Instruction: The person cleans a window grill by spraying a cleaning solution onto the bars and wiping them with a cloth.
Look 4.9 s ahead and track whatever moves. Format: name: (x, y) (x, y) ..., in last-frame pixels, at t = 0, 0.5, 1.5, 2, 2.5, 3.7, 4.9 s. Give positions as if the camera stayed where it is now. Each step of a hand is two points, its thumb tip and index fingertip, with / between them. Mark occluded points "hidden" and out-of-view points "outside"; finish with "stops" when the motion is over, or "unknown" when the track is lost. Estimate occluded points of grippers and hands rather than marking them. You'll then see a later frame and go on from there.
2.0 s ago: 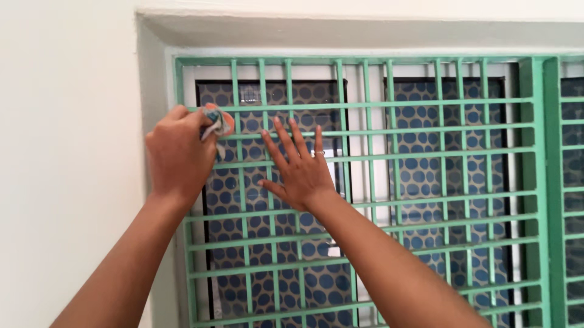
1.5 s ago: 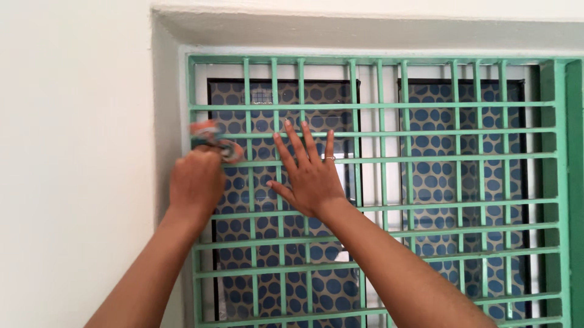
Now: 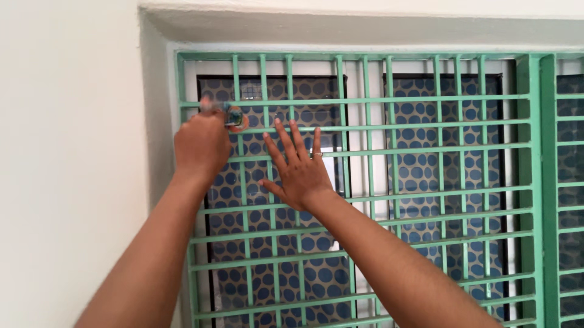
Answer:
orange, white and blue patterned cloth: (230, 117) (231, 117) (217, 154) (237, 178) (256, 173) (270, 164) (265, 109)
left hand: (219, 124)/(221, 124) (228, 133)/(227, 124) (204, 181)/(210, 182) (215, 198)/(224, 181) (243, 178)/(237, 171) (216, 190)/(226, 155) (227, 157)/(209, 122)
right hand: (260, 182)/(267, 134) (261, 181)/(267, 135) (261, 192)/(271, 141) (254, 176)/(259, 147) (276, 181)/(273, 165) (274, 160)/(268, 149) (210, 100)/(214, 102)

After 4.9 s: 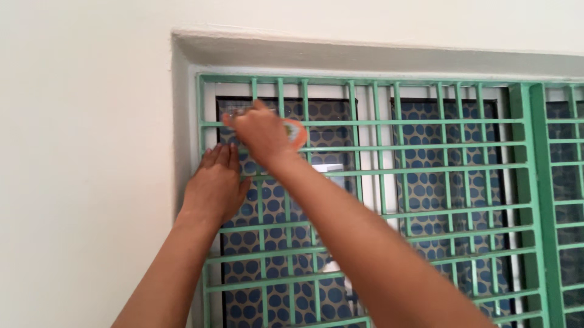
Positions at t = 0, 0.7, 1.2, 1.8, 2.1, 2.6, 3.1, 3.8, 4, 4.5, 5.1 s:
orange, white and blue patterned cloth: (285, 131) (283, 129) (286, 131) (291, 137) (341, 136) (297, 134) (338, 135) (308, 116) (290, 117) (260, 124) (253, 136)
left hand: (248, 177)/(231, 143) (248, 179)/(232, 146) (242, 165)/(236, 142) (266, 174)/(245, 139) (255, 172)/(244, 144) (261, 177)/(262, 145) (258, 184)/(260, 143) (248, 181)/(260, 142) (241, 183)/(253, 142) (228, 191)/(244, 147) (202, 171)/(221, 146)
right hand: (233, 122)/(236, 124) (264, 128)/(264, 119) (259, 133)/(254, 114) (262, 129)/(249, 97) (315, 128)/(314, 131) (269, 129)/(266, 121) (313, 120)/(306, 121) (297, 120)/(286, 121) (284, 124)/(276, 116) (258, 133)/(243, 122) (240, 129)/(224, 121)

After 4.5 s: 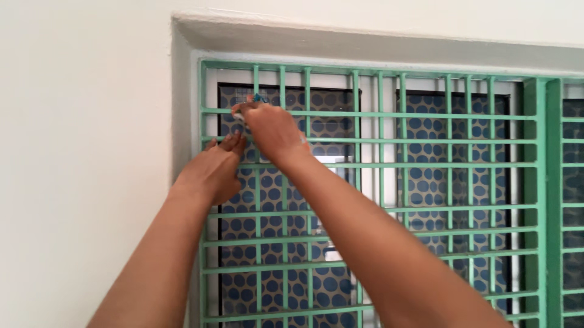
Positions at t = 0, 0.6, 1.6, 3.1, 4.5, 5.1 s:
orange, white and blue patterned cloth: (257, 111) (250, 123) (279, 145) (267, 163) (257, 170) (255, 169)
left hand: (224, 177)/(241, 133) (197, 156)/(217, 132) (203, 175)/(186, 119) (173, 173)/(164, 127) stops
right hand: (255, 120)/(241, 108) (237, 116)/(221, 107) (254, 145)/(242, 137) (252, 172)/(240, 156) (228, 171)/(226, 173) (223, 174)/(222, 174)

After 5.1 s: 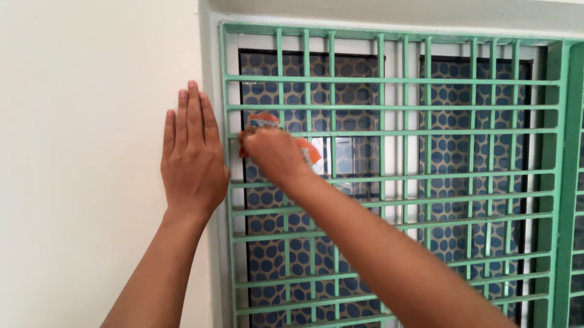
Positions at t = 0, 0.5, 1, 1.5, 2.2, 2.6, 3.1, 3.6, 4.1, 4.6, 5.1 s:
orange, white and blue patterned cloth: (283, 138) (262, 175) (289, 179) (293, 178) (281, 181) (287, 183) (307, 177) (302, 185) (340, 236) (298, 216) (302, 250)
left hand: (209, 139)/(199, 93) (245, 148)/(197, 95) (205, 144)/(198, 97) (201, 147)/(200, 97) (200, 146)/(199, 98) (202, 145)/(200, 96) (202, 147)/(200, 99) (200, 145)/(198, 97) (233, 211)/(252, 161) (294, 216)/(304, 224) (278, 232)/(269, 231)
right hand: (251, 144)/(250, 144) (239, 187)/(232, 182) (271, 191)/(257, 181) (285, 192)/(263, 173) (269, 194)/(255, 189) (267, 187)/(256, 176) (274, 184)/(267, 176) (267, 188)/(255, 176) (320, 203)/(313, 182) (309, 217)/(298, 210) (295, 221)/(294, 208)

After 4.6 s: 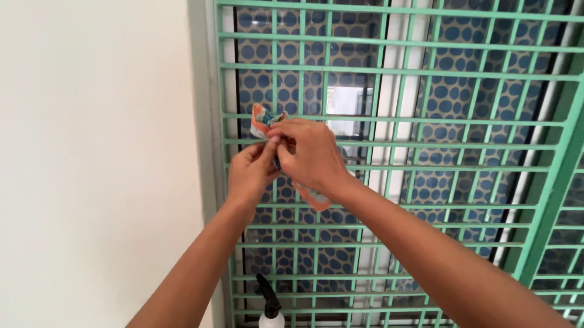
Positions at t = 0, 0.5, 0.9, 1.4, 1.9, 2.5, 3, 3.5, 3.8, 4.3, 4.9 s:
orange, white and blue patterned cloth: (276, 141) (279, 172) (272, 177) (249, 129) (253, 159) (245, 160) (241, 158) (256, 161) (249, 163) (249, 162) (259, 127)
left hand: (274, 142)/(285, 151) (257, 154)/(250, 153) (271, 167)/(258, 146) (235, 146)/(240, 127) (252, 141)/(251, 138) (236, 146)/(239, 142) (236, 136)/(234, 142) (246, 143)/(251, 135) (231, 150)/(233, 148) (239, 151)/(239, 149) (249, 108)/(253, 94)
right hand: (283, 141)/(275, 135) (275, 147)/(276, 135) (275, 154)/(265, 138) (284, 136)/(284, 102) (286, 138)/(285, 105) (289, 140)/(287, 109) stops

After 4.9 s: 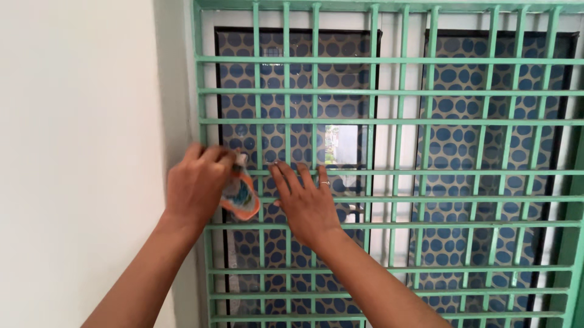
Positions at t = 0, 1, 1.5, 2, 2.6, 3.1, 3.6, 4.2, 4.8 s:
orange, white and blue patterned cloth: (239, 190) (246, 199) (247, 201) (245, 206) (241, 204) (246, 268) (232, 252) (245, 226) (242, 223)
left hand: (228, 169)/(231, 154) (233, 189)/(233, 185) (231, 186)/(232, 186) (235, 185)/(234, 186) (229, 189)/(231, 187) (242, 260)/(238, 243) (225, 274)/(231, 255) (216, 304)/(214, 262) (224, 320)/(221, 269)
right hand: (278, 202)/(275, 164) (280, 203)/(276, 164) (280, 203)/(277, 166) (279, 203)/(275, 167) (284, 203)/(276, 165) (275, 246)/(270, 215) (245, 266)/(235, 246) (255, 246)/(233, 235) (247, 234)/(250, 224)

